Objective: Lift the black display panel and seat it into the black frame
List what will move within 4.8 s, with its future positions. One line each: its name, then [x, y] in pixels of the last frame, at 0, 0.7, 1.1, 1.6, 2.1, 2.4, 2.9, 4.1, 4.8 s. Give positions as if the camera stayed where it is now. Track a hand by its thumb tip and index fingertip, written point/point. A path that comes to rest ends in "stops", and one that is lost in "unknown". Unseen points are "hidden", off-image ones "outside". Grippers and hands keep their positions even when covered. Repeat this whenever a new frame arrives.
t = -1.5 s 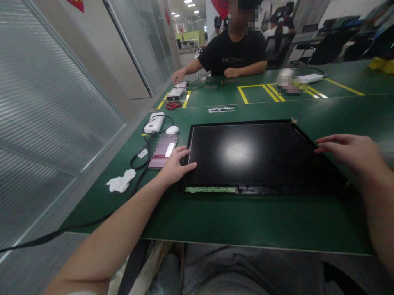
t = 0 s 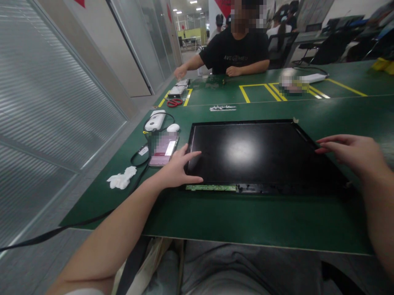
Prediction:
left hand: [201, 180]/[199, 153] [198, 183]/[203, 157] [197, 182]/[202, 157] [195, 163]/[194, 151] [189, 160]/[193, 153] [188, 159]/[193, 159] [188, 160]/[194, 157] [188, 152]/[185, 142] [194, 154]/[198, 144]

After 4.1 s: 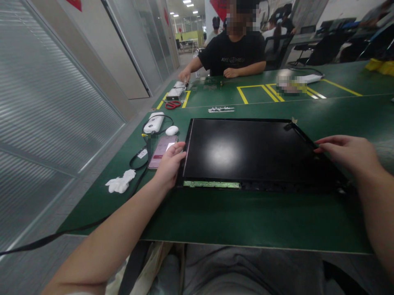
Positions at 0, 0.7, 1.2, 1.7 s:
left hand: [188, 154]/[185, 144] [193, 156]/[198, 146] [199, 158]/[198, 151] unknown

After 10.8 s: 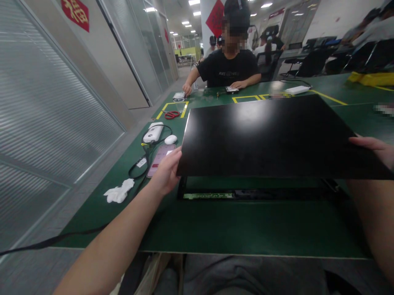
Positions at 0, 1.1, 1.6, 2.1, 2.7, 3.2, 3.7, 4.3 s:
black display panel: [268, 138] [244, 148] [244, 155] [245, 157] stops
left hand: [187, 154]/[190, 150] [193, 163]/[189, 149] [195, 167]/[193, 153] [196, 170]/[194, 156] [197, 171]/[194, 158] [196, 171]/[193, 159] [196, 172]/[192, 160] [196, 174]/[190, 164]
right hand: [341, 140]/[334, 136] [301, 155]/[302, 148] [297, 159]/[301, 154] [298, 161]/[303, 156] [299, 160]/[304, 157] [300, 158]/[303, 159] [305, 160]/[303, 156] [306, 161]/[300, 155]

